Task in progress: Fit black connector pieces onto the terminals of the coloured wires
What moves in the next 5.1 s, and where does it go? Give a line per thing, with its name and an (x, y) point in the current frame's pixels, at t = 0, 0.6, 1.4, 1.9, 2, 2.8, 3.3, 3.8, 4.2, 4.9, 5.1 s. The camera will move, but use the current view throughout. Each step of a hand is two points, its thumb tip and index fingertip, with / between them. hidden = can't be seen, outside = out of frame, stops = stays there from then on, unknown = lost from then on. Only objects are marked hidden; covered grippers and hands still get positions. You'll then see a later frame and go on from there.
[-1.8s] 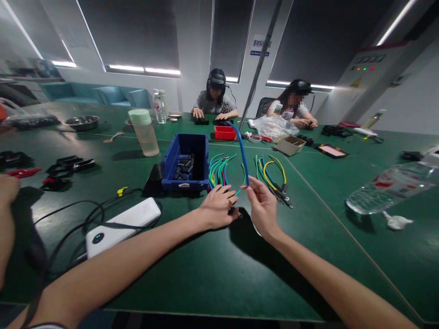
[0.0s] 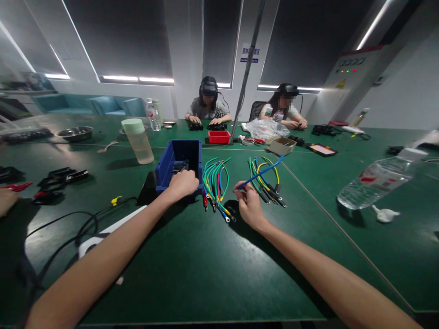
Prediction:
blue wire with ring terminal: (265, 171) (263, 172) (265, 173) (266, 175) (267, 175) (284, 194) (280, 186) (276, 184) stops
black connector sleeve: hidden hidden hidden hidden (214, 172) (225, 196) (224, 200) stops
left hand: (193, 180)/(192, 181) (192, 180)/(191, 180) (192, 184)/(196, 184) (209, 162)/(211, 162) (218, 169)/(219, 169) (219, 197)/(228, 199) (228, 202)/(234, 202) stops
right hand: (238, 191)/(235, 189) (236, 192)/(234, 189) (236, 192)/(234, 189) (236, 193)/(234, 190) (235, 193)/(234, 190) (235, 196)/(235, 193) (238, 197)/(239, 195) stops

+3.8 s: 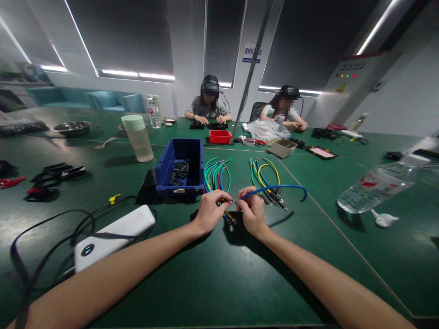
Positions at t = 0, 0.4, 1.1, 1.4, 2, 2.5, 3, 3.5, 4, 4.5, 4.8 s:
blue wire with ring terminal: (280, 186) (278, 187) (278, 189) (278, 189) (278, 190) (274, 189) (274, 189) (268, 183) stops
left hand: (229, 202)/(233, 202) (228, 200)/(230, 201) (231, 205)/(233, 204) (230, 202)/(232, 203) (231, 205)/(234, 204) (231, 207)/(233, 205) (231, 208)/(233, 205) (232, 210)/(233, 207) stops

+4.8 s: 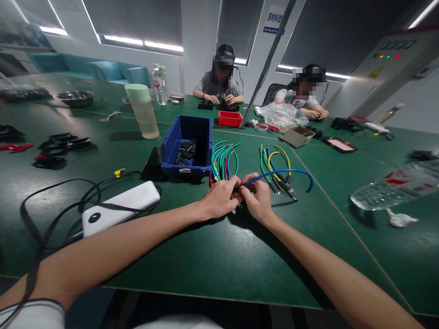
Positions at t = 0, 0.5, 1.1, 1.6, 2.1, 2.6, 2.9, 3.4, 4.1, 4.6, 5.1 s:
blue wire with ring terminal: (284, 171) (283, 170) (282, 169) (277, 168) (279, 167) (275, 166) (270, 165) (265, 168) (275, 172) (280, 176) (279, 176)
right hand: (241, 188)/(243, 186) (241, 188)/(242, 186) (241, 187)/(242, 186) (240, 188)/(241, 187) (240, 188)/(242, 186) (240, 188)/(242, 186) (240, 189)/(242, 186) (240, 189)/(242, 186) (244, 183)/(249, 181) (250, 181)/(256, 180) (249, 182)/(253, 181)

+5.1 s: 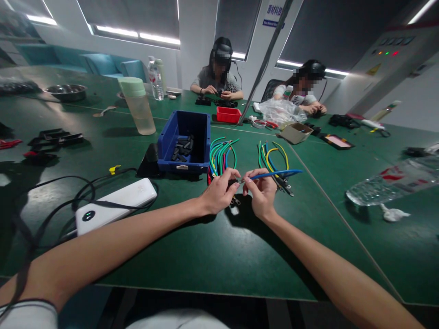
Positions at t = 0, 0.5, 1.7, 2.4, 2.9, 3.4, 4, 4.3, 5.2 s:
blue wire with ring terminal: (277, 173) (272, 173) (270, 176) (269, 177) (269, 180) (274, 180) (283, 179) stops
black connector sleeve: (234, 181) (232, 181) (226, 180) (230, 179) (229, 182) (235, 177) (241, 175) (240, 175) (239, 178)
left hand: (238, 186)/(241, 179) (235, 186)/(240, 178) (232, 187)/(235, 177) (232, 187)/(236, 175) (232, 191)/(237, 177) (233, 181)/(236, 175) (234, 184)/(248, 173) (233, 184)/(248, 172) (234, 178)/(241, 175)
right hand: (247, 179)/(251, 178) (239, 181)/(243, 177) (234, 184)/(235, 183) (238, 179)/(237, 180) (234, 185)/(235, 183) (243, 177)/(244, 179) (251, 172)/(248, 179) (250, 173)/(248, 180) (247, 175)/(243, 177)

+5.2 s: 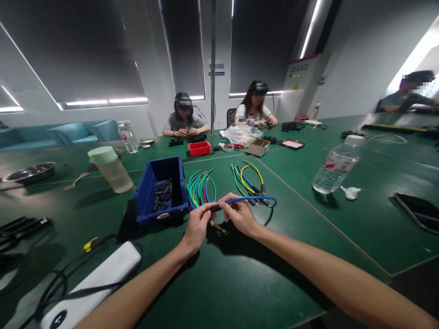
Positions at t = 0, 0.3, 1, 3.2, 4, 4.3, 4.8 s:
blue wire with ring terminal: (254, 197) (263, 209) (286, 197) (237, 168) stops
black connector sleeve: (215, 208) (215, 209) (239, 192) hidden hidden hidden hidden
left hand: (212, 210)/(218, 204) (213, 210)/(220, 210) (218, 220)/(226, 217) (223, 230)/(218, 227) (225, 232)/(217, 231) (226, 237)/(222, 232) (225, 237)/(224, 229)
right hand: (220, 204)/(219, 207) (219, 208)/(216, 208) (239, 185)/(237, 187) unknown

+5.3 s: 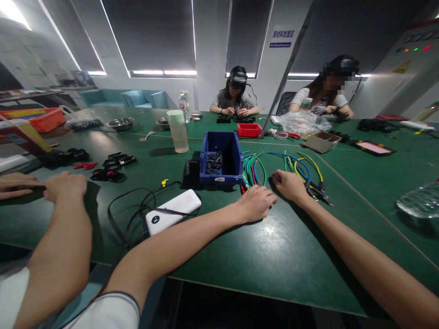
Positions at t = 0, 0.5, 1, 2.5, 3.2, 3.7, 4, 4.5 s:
green wire with yellow terminal: (265, 172) (265, 172) (265, 172) (265, 172) (265, 172) (265, 172) (265, 172) (273, 167)
black connector sleeve: hidden hidden hidden hidden hidden hidden (264, 196) (254, 193)
left hand: (268, 206)/(273, 205) (272, 207)/(272, 205) (272, 207)/(271, 205) (230, 166)/(231, 166) (239, 144)/(236, 142) (278, 163)/(269, 159) (272, 197)/(269, 193) (259, 196)/(258, 194)
right hand: (274, 179)/(273, 177) (273, 171)/(273, 170) (270, 171)/(270, 169) (270, 173)/(269, 171) (264, 174)/(270, 180) (268, 174)/(271, 178) (269, 173)/(271, 178) (274, 164)/(273, 170)

